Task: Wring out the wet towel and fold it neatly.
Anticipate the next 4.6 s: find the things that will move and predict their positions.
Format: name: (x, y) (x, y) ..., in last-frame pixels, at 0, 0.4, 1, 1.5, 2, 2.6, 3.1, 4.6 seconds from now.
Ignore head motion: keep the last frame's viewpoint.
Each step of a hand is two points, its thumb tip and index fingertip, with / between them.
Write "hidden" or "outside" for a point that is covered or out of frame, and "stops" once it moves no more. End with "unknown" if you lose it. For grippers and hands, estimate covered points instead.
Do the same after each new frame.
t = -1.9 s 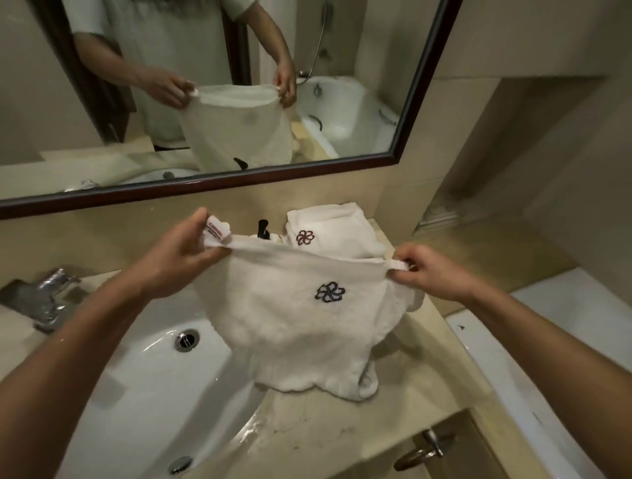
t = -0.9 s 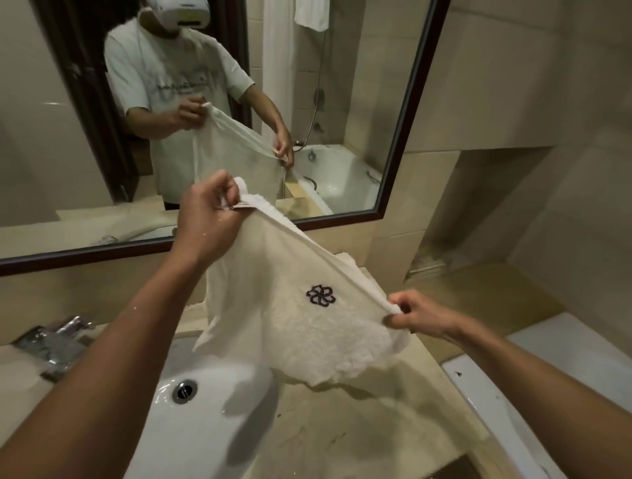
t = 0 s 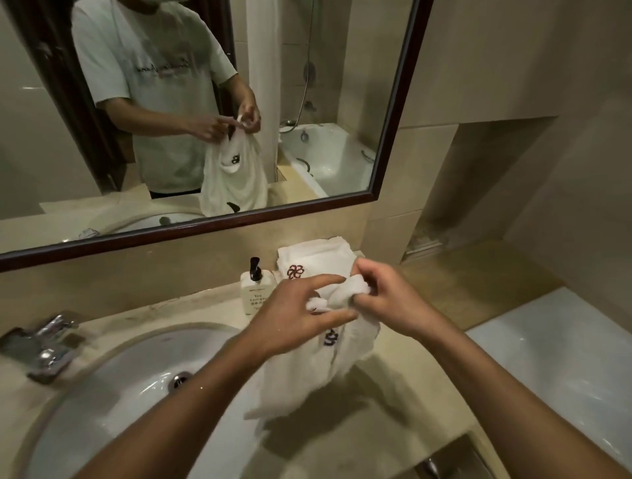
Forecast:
white towel with dark blue flower emblem: (316, 351) (329, 348) (321, 346) (309, 347) (302, 299) (302, 279) (332, 325) (300, 313)
left hand: (361, 316)/(353, 281) (338, 297)/(337, 298) (326, 293)/(334, 285) (318, 289)/(325, 285) (229, 202)/(230, 214) (221, 196)/(192, 211) (372, 264)/(357, 241) (302, 231)/(292, 236)
right hand: (354, 299)/(355, 291) (357, 326)/(343, 303) (348, 267)/(335, 264) (314, 293)/(323, 295) (406, 261)/(412, 255) (427, 223)/(430, 222) (361, 233)/(356, 230) (348, 262)/(359, 269)

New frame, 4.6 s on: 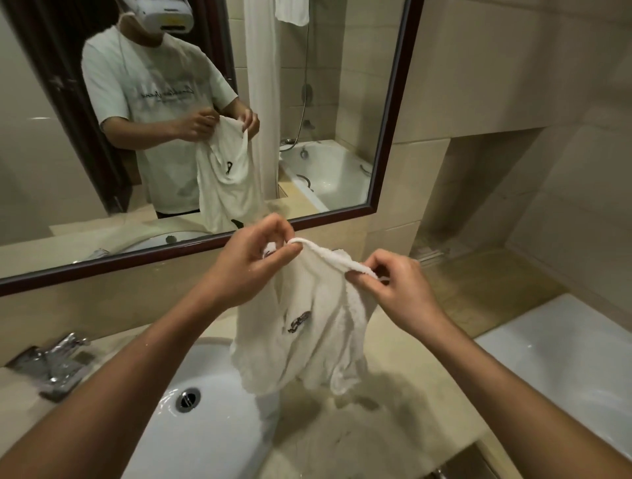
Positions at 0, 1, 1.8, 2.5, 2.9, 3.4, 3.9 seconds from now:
white towel with dark blue flower emblem: (304, 321) (303, 354) (308, 294) (324, 264) (326, 276) (342, 358) (325, 318)
left hand: (303, 243)/(294, 248) (328, 295)/(312, 306) (232, 237)/(224, 249) (217, 184)/(220, 187) (214, 208)/(224, 207) (261, 210)/(259, 228) (299, 242)/(314, 182)
right hand: (348, 271)/(359, 278) (322, 307)/(328, 302) (426, 245)/(428, 250) (419, 198)/(429, 203) (420, 225)/(411, 226) (344, 318)/(326, 316) (320, 261)/(313, 257)

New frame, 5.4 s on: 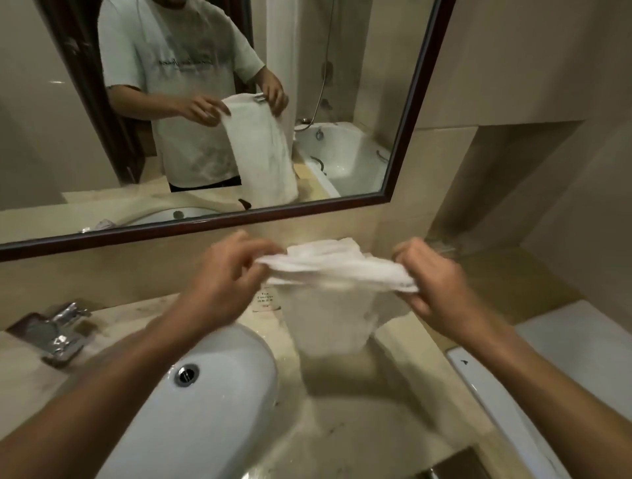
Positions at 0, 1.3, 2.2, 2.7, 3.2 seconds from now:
white towel with dark blue flower emblem: (331, 296) (332, 398) (338, 262) (331, 268) (333, 268)
left hand: (267, 262)/(287, 254) (291, 359)/(282, 358) (311, 242)/(301, 240) (295, 244)/(286, 254) (322, 257)/(306, 244)
right hand: (392, 277)/(396, 269) (345, 364)/(353, 356) (348, 233)/(357, 227) (342, 237)/(347, 230) (342, 257)/(345, 242)

